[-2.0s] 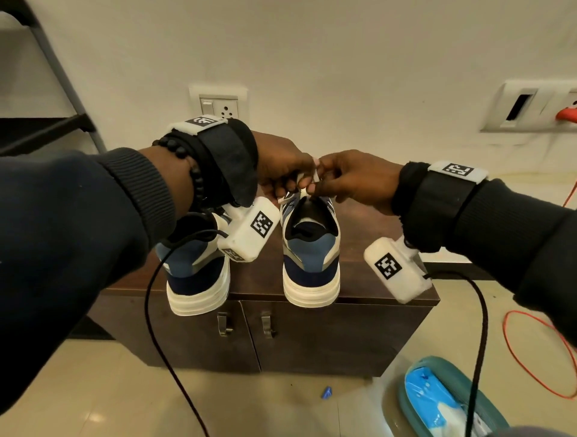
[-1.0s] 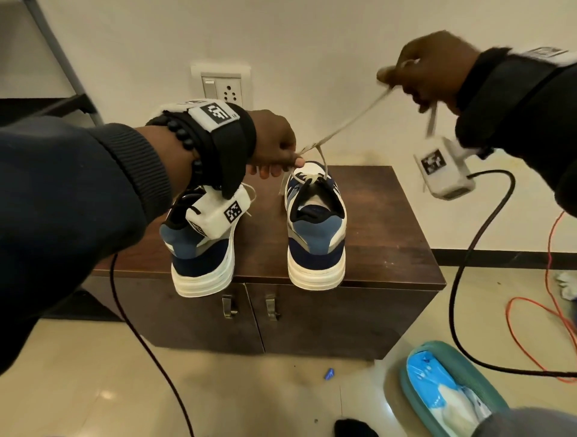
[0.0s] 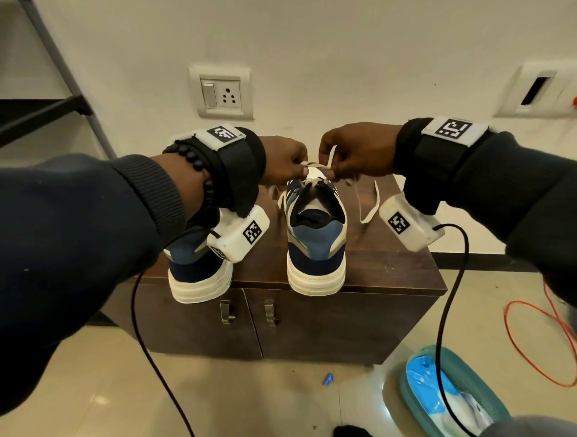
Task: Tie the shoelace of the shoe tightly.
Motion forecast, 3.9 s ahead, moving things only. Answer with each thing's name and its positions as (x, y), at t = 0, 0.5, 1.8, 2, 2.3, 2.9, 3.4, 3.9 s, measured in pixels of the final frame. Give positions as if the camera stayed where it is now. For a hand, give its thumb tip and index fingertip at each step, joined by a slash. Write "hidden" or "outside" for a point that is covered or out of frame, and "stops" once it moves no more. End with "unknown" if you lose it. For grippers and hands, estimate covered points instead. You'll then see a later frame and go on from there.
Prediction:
cream shoelace: (315, 167) (317, 179) stops
left hand: (312, 169)/(306, 172) (300, 176)/(284, 184) (311, 121)/(309, 141) (312, 125)/(317, 134) (309, 138)/(311, 146) (302, 127)/(307, 134) (318, 130)/(318, 140) (301, 85)/(300, 114)
right hand: (327, 173)/(324, 166) (348, 179)/(349, 180) (342, 135)/(345, 145) (339, 128)/(340, 128) (337, 133)/(337, 138) (343, 156)/(328, 157) (331, 129)/(322, 139) (354, 104)/(340, 112)

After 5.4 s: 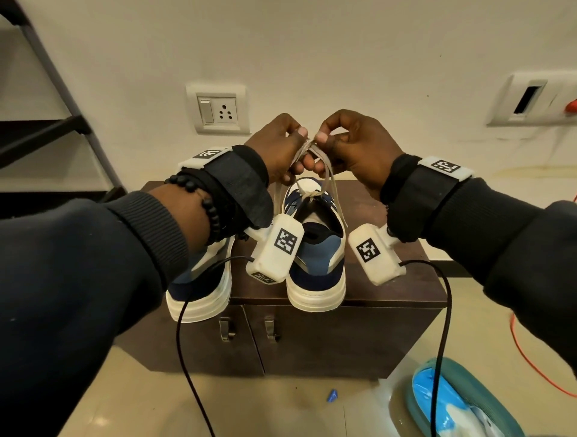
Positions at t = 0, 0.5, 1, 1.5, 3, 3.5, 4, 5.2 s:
cream shoelace: (310, 158) (310, 162) (312, 169) (311, 169) (311, 185) (308, 193) (310, 199) (309, 193)
left hand: (302, 129)/(303, 137) (303, 143)/(295, 145) (308, 149)/(296, 146) (298, 153)/(292, 150) (275, 185)/(275, 197) unknown
right hand: (321, 137)/(320, 138) (318, 142)/(317, 145) (318, 157)/(310, 172) (309, 178)/(312, 151) (357, 153)/(360, 151) (364, 165)/(364, 168) (367, 190)/(366, 197) (382, 177)/(369, 157)

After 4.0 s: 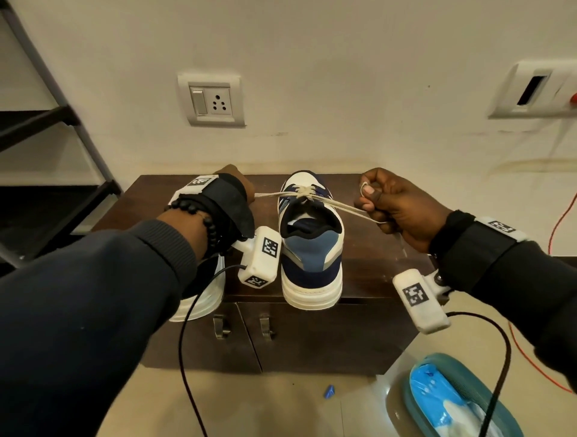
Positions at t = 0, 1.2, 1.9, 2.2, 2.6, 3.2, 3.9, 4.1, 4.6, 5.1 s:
cream shoelace: (306, 193) (305, 187) (304, 188) (347, 233) stops
left hand: (252, 198)/(241, 194) (253, 154)/(245, 159) (295, 176)/(294, 173) (295, 215)/(292, 197) (295, 233)/(297, 193) (313, 202)/(307, 178) (331, 216)/(339, 192) (315, 194)/(326, 182) (317, 207)/(315, 192) (317, 197)/(333, 185)
right hand: (364, 184)/(364, 191) (381, 170)/(367, 149) (320, 180)/(316, 168) (290, 224)/(308, 213) (304, 212)/(316, 205) (306, 191)/(316, 194) (328, 225)/(317, 204) (329, 228)/(320, 206) (322, 218)/(322, 214) (316, 230)/(312, 190)

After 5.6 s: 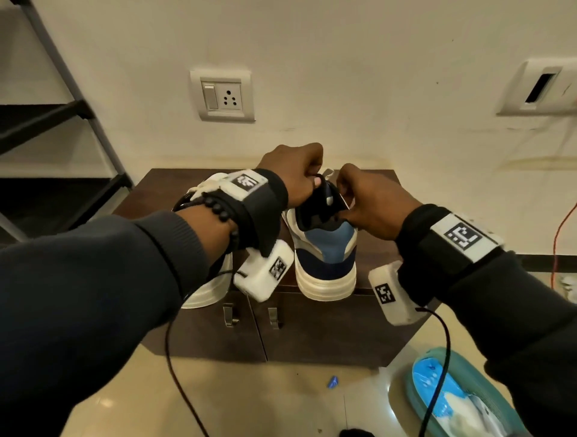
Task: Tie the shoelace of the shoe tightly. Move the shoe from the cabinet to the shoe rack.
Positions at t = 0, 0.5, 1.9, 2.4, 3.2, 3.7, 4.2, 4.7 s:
blue and white sneaker: (324, 234) (325, 233) (288, 193) (288, 193) (312, 251) (291, 234) (297, 182) (300, 175)
blue and white sneaker: (209, 266) (209, 266) (192, 244) (189, 242) (181, 272) (191, 241) (207, 213) (210, 208)
cream shoelace: (358, 222) (358, 222) (358, 222) (358, 222) (269, 221) (255, 207) (297, 174) (303, 176)
left hand: (317, 179)/(315, 173) (321, 206)/(318, 176) (197, 191)/(208, 176) (213, 197)/(193, 171) (223, 227)/(195, 203) (222, 247)/(191, 241) (236, 246)/(211, 239) (241, 244)/(220, 240)
right hand: (331, 215)/(338, 192) (329, 194)/(340, 192) (203, 225)/(212, 193) (227, 209)/(240, 210) (283, 194)/(314, 206) (262, 190)/(308, 215) (276, 231)/(317, 238) (293, 252)/(313, 234)

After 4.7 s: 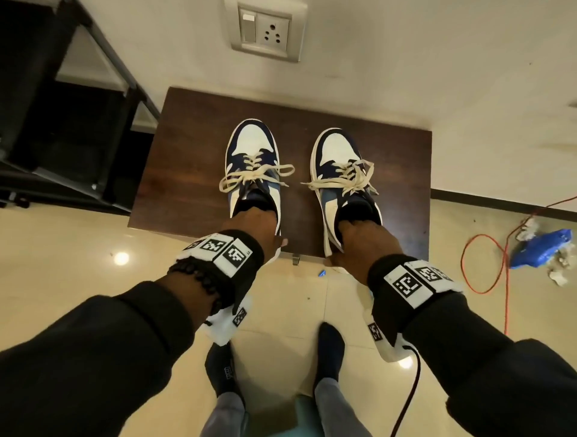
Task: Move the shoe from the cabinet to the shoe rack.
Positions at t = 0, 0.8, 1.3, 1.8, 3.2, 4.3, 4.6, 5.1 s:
blue and white sneaker: (343, 191) (324, 174) (319, 182) (298, 191) hidden outside outside outside
blue and white sneaker: (252, 185) (266, 178) (267, 178) (230, 200) outside outside outside outside
cream shoelace: (344, 179) (328, 164) (325, 177) (306, 166) outside hidden hidden hidden
left hand: (285, 238)/(267, 230) (283, 234)/(276, 221) (275, 247)/(276, 229) (253, 246)/(255, 231) outside outside outside outside
right hand: (326, 255)/(342, 232) (299, 223)/(308, 217) (295, 251)/(298, 228) (288, 243)/(285, 221) outside outside outside outside

